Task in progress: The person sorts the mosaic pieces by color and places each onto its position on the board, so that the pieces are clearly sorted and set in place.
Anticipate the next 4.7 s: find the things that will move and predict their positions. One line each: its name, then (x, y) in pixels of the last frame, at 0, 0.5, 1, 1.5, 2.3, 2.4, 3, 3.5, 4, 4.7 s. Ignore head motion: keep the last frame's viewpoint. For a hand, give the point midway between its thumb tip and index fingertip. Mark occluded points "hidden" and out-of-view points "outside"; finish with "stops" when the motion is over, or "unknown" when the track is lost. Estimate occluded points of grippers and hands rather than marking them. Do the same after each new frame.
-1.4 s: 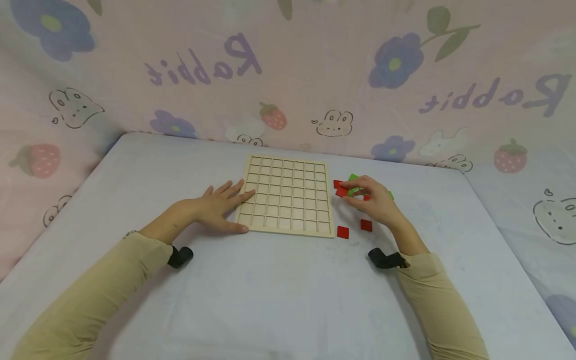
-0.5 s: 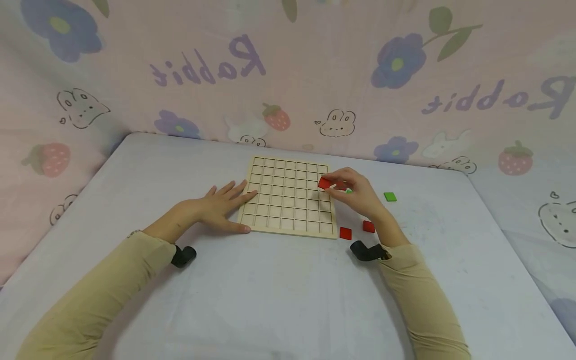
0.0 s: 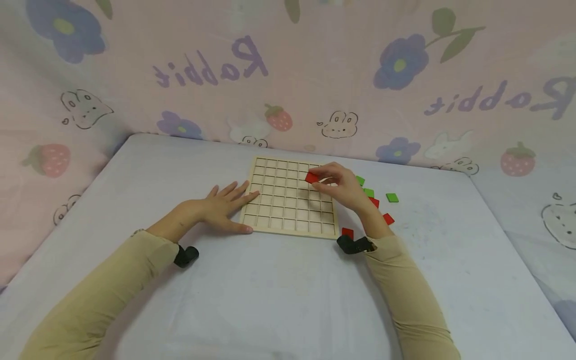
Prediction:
red square mosaic tile: (311, 178) (298, 177) (286, 177) (276, 176) (260, 178) stops
right hand: (315, 179) (299, 178) (287, 178) (278, 176) (263, 177) (262, 177) (263, 176) (262, 177) (264, 176) (273, 175)

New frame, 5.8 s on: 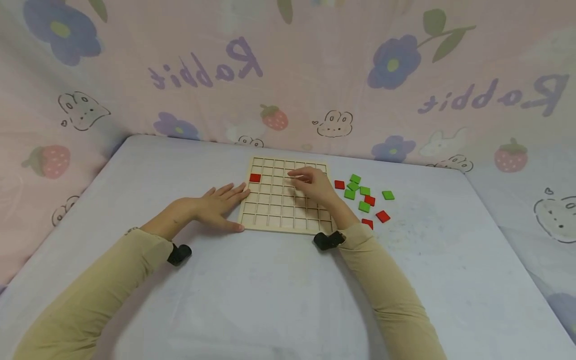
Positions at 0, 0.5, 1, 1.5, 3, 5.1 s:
red square mosaic tile: (339, 185) (339, 185) hidden hidden (339, 184) (332, 174)
right hand: (293, 178) (299, 180) (308, 180) (318, 181) (339, 186) (334, 174)

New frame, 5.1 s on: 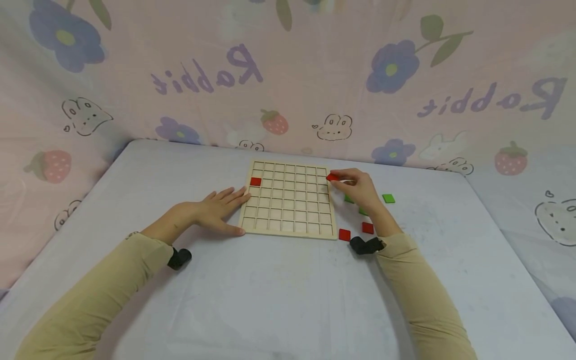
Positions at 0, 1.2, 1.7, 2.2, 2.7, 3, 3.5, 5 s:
red square mosaic tile: (332, 177) (299, 175) (287, 178) (276, 180) (270, 181) (269, 182) stops
right hand: (334, 178) (300, 175) (287, 178) (276, 179) (271, 180) stops

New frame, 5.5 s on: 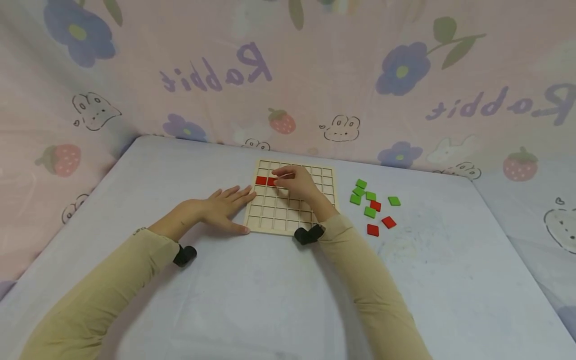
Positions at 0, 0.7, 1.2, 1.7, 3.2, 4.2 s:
right hand: (275, 177) (279, 179) (286, 183) (299, 183) (334, 189) (347, 208)

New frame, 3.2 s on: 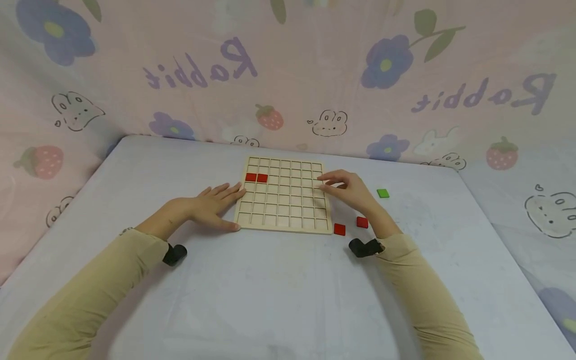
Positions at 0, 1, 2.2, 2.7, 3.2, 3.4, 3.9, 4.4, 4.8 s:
right hand: (323, 184) (336, 202) (344, 226) (343, 230) (344, 230) (343, 230) (343, 230) (344, 229) (345, 222)

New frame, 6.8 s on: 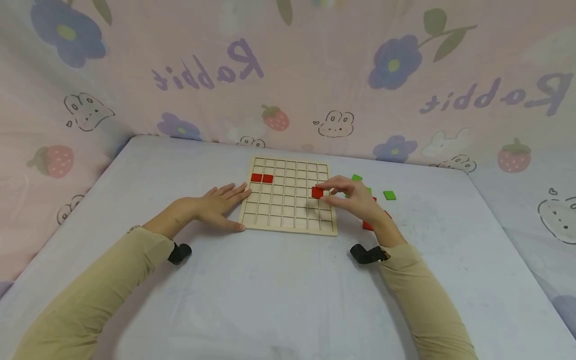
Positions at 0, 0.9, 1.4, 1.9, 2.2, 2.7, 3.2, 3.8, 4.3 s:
red square mosaic tile: (318, 192) (300, 182) (294, 176) (286, 174) (283, 174) (280, 177) stops
right hand: (323, 194) (305, 182) (298, 177) (290, 174) (287, 175) stops

